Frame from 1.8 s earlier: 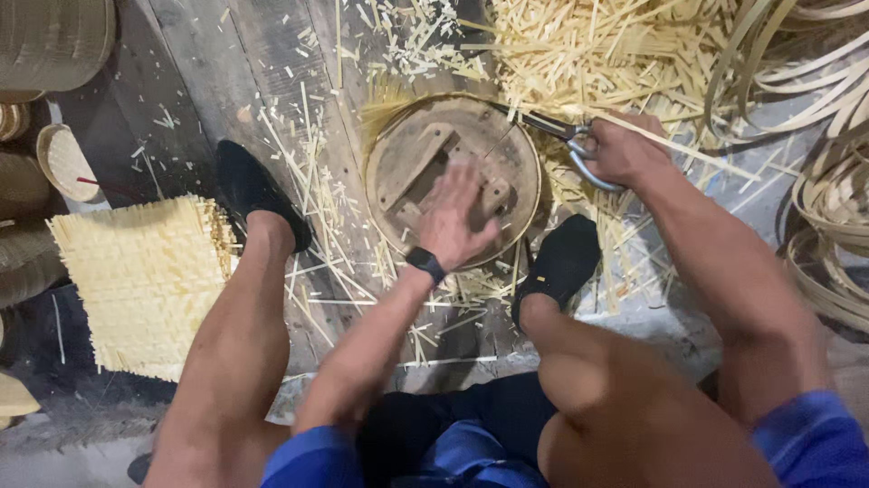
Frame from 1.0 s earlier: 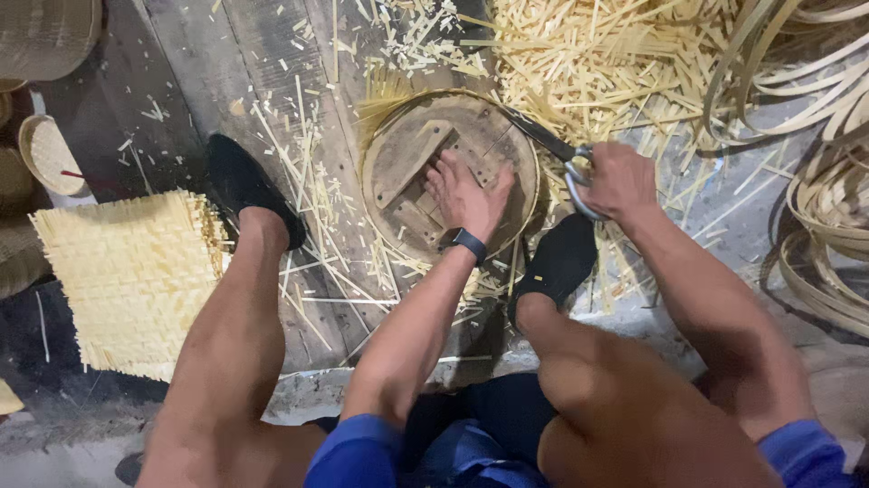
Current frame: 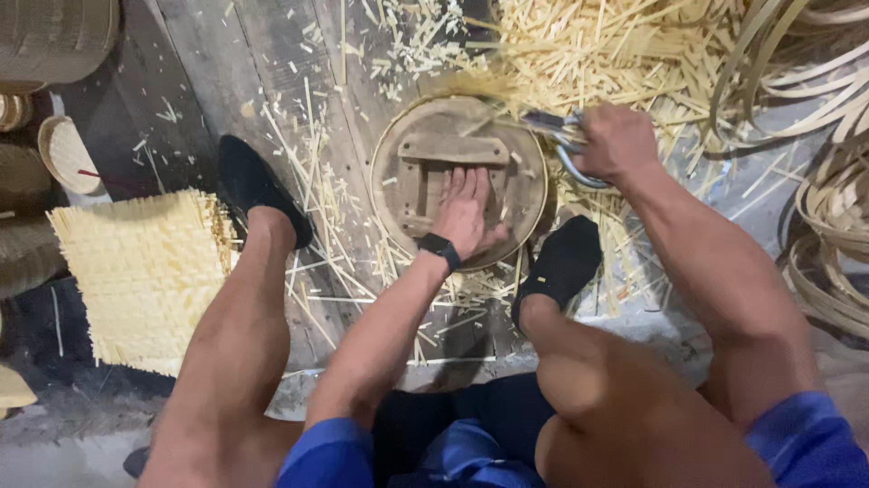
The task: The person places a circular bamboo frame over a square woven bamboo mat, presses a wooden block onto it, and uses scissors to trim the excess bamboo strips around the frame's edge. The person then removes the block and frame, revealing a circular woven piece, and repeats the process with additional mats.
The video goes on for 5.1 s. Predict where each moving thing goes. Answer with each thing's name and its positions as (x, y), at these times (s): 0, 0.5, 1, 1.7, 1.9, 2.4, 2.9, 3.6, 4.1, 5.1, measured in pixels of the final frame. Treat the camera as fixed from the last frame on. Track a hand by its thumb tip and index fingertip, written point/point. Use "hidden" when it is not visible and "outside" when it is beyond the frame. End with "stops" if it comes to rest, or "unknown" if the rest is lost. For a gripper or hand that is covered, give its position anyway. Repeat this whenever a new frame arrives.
large metal scissors: (559, 130) (569, 128) (562, 117) (617, 113) (542, 119) (627, 103) (633, 108) stops
round wooden block with handle: (459, 180) (464, 183) (466, 185) (468, 192) (466, 185) (479, 182) (481, 183) (483, 187) (470, 187) (464, 145)
round woven bamboo tray: (459, 182) (465, 184) (466, 185) (468, 192) (467, 184) (479, 182) (479, 185) (481, 188) (470, 187) (464, 145)
left hand: (505, 226)/(480, 163) (479, 249)/(493, 184) (460, 256)/(495, 199) (483, 197)/(477, 191) (490, 211)/(471, 207) (485, 101)/(481, 92) (484, 103)/(480, 92) (509, 111)/(500, 98) (399, 151)/(392, 154) (430, 226)/(433, 234)
right hand: (569, 143)/(596, 137) (575, 146)/(594, 118) (571, 138)/(595, 109) (605, 134)/(625, 130) (553, 137)/(585, 123) (616, 137)/(658, 99) (551, 162)/(559, 172) (549, 151)/(558, 151) (589, 172)/(593, 166) (545, 175)/(553, 167)

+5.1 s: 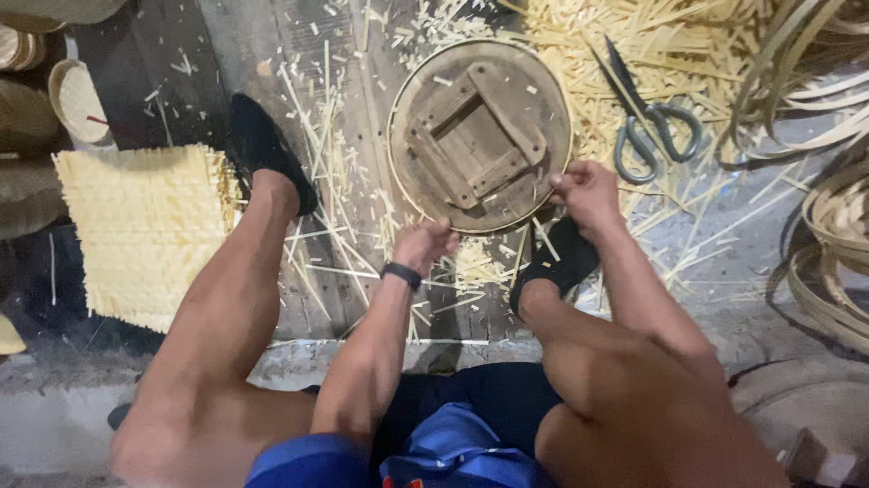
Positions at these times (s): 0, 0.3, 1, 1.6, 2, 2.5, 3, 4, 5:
round wooden block with handle: (479, 134) (474, 135) (511, 107) (595, 219) (546, 166) (471, 152) stops
round woven bamboo tray: (479, 134) (473, 135) (478, 98) (433, 121) hidden hidden hidden hidden hidden
square woven bamboo mat: (144, 233) (144, 233) (144, 233) (144, 233) (144, 233) (138, 244) (164, 236) (203, 260) (139, 287)
left hand: (435, 213)/(438, 221) (444, 225)/(446, 231) (443, 187)/(424, 160) (410, 185)/(419, 182) (374, 119)/(363, 70) (248, 257)/(190, 250) (265, 267)/(209, 256) (211, 306)/(216, 314) (109, 299)/(113, 309)
right hand: (556, 173)/(564, 166) (550, 176)/(558, 174) (490, 137)/(507, 103) (655, 215)/(622, 177) (619, 157)/(580, 131) (541, 203)/(535, 189) (562, 253)/(554, 256) (558, 361)/(559, 354) (746, 239)/(746, 232)

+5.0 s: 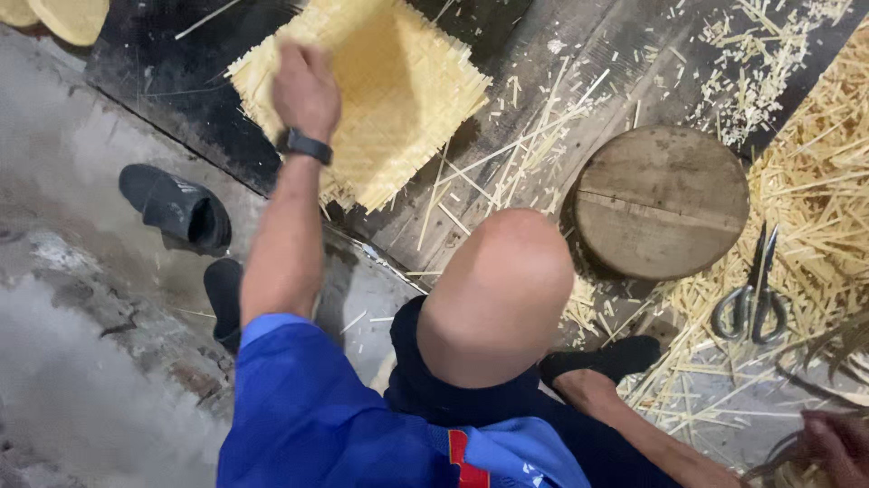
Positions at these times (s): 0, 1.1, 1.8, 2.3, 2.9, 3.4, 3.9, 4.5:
square woven bamboo mat: (367, 61) (673, 177) (718, 207) (657, 165) (658, 169) (686, 189) stops
thin bamboo hoop: hidden hidden hidden hidden outside outside (750, 192) (802, 221)
left hand: (334, 47)/(324, 57) (579, 155)/(568, 147) (650, 245)/(657, 239) (563, 158)/(543, 149) (585, 150)/(572, 139) (684, 123)/(669, 75) (675, 76)/(655, 114) (740, 317)/(708, 277)
right hand: (793, 396)/(787, 394) (714, 235)/(740, 235) (630, 228)/(653, 201) (639, 214)/(669, 187) outside outside outside/(847, 234) outside

